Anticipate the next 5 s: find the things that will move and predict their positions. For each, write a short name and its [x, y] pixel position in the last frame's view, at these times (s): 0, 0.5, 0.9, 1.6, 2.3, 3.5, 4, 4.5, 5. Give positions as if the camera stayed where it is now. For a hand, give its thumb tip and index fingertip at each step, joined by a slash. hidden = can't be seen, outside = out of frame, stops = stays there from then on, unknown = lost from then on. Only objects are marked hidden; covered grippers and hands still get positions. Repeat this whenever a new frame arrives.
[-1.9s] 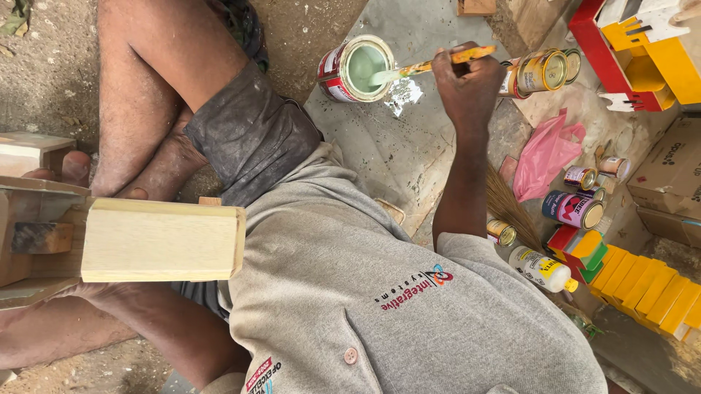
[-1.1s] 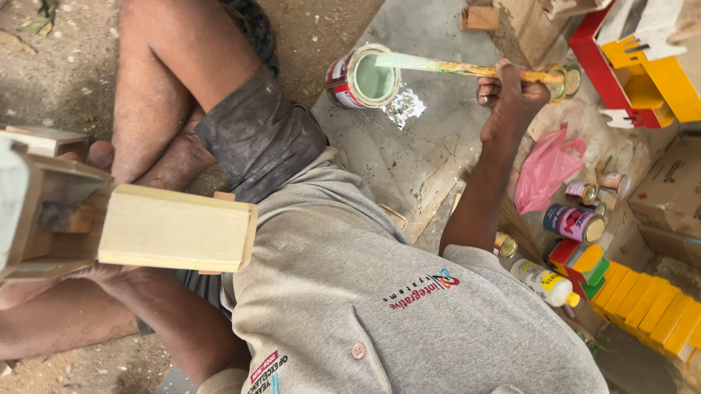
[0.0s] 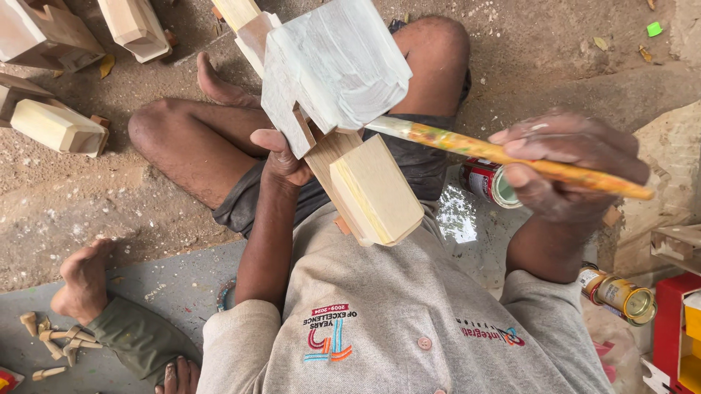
orange-handled paintbrush: [506, 155] [514, 134] [518, 136] [458, 170] [432, 168] [434, 174] [437, 175] [478, 128] [435, 135]
wooden toy truck with white-painted cab: [334, 115] [335, 111] [332, 107] [333, 114] [319, 113] [333, 112] [338, 109] [337, 110] [326, 115]
right hand: [509, 165]/[518, 147] [508, 133]/[518, 115] [515, 141]/[526, 122] [447, 159]/[450, 146] [421, 196]/[426, 156] [423, 211]/[416, 159] [408, 201]/[403, 158] [426, 131]/[433, 118] [404, 150]/[422, 112]

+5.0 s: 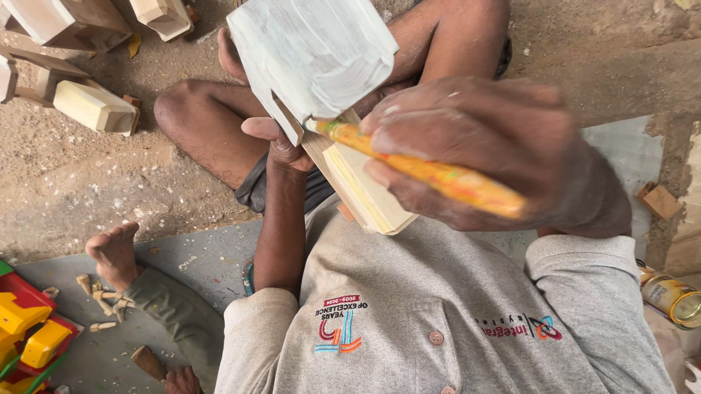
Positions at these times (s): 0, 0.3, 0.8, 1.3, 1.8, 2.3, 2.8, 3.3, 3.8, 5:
orange-handled paintbrush: [407, 160] [420, 157] [415, 188] [406, 162] [429, 160] [427, 144] [421, 170] [404, 196] [371, 203] [367, 213]
wooden toy truck with white-painted cab: [326, 104] [331, 112] [306, 105] [293, 111] [272, 113] [269, 123] [272, 129] [278, 129] [294, 117] [297, 115]
left hand: [250, 128]/[325, 81] [251, 128]/[335, 90] [268, 118]/[315, 78] [260, 112]/[337, 74] [273, 108]/[346, 64] [272, 113]/[342, 67] [265, 114]/[335, 64] [257, 113]/[324, 59] [215, 111]/[260, 64] [215, 112]/[254, 52]
right hand: [372, 174]/[388, 134] [386, 165]/[402, 135] [373, 210]/[385, 161] [381, 182]/[379, 211] [415, 160]/[442, 123] [393, 146]/[421, 113] [400, 179]/[425, 145] [382, 195]/[406, 169] [343, 217]/[367, 188] [359, 240]/[369, 214]

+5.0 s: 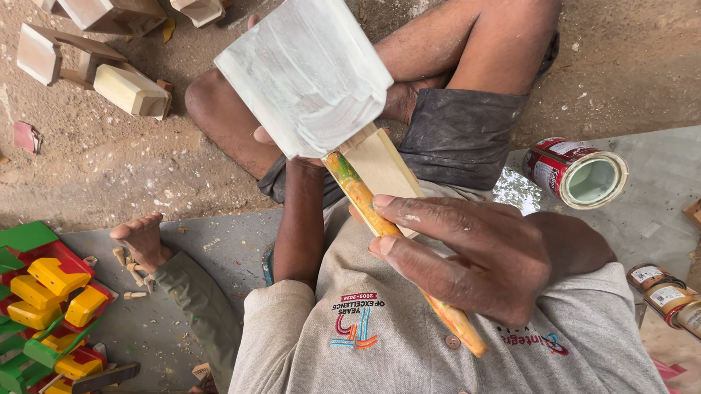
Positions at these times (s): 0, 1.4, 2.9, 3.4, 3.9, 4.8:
orange-handled paintbrush: [394, 241] [427, 220] [525, 222] [499, 191] [527, 192] [544, 117]
wooden toy truck with white-painted cab: [323, 115] [317, 115] [345, 124] [329, 132] [337, 138] [337, 132]
left hand: [243, 111]/[283, 50] [241, 105]/[280, 64] [260, 116]/[321, 69] [261, 117]/[327, 70] [262, 115]/[331, 67] [261, 121]/[334, 69]
right hand: [383, 265]/[397, 244] [409, 235]/[436, 209] [471, 201]/[518, 183] [465, 179]/[508, 167] [499, 185]/[534, 174] [543, 118]/[566, 98]

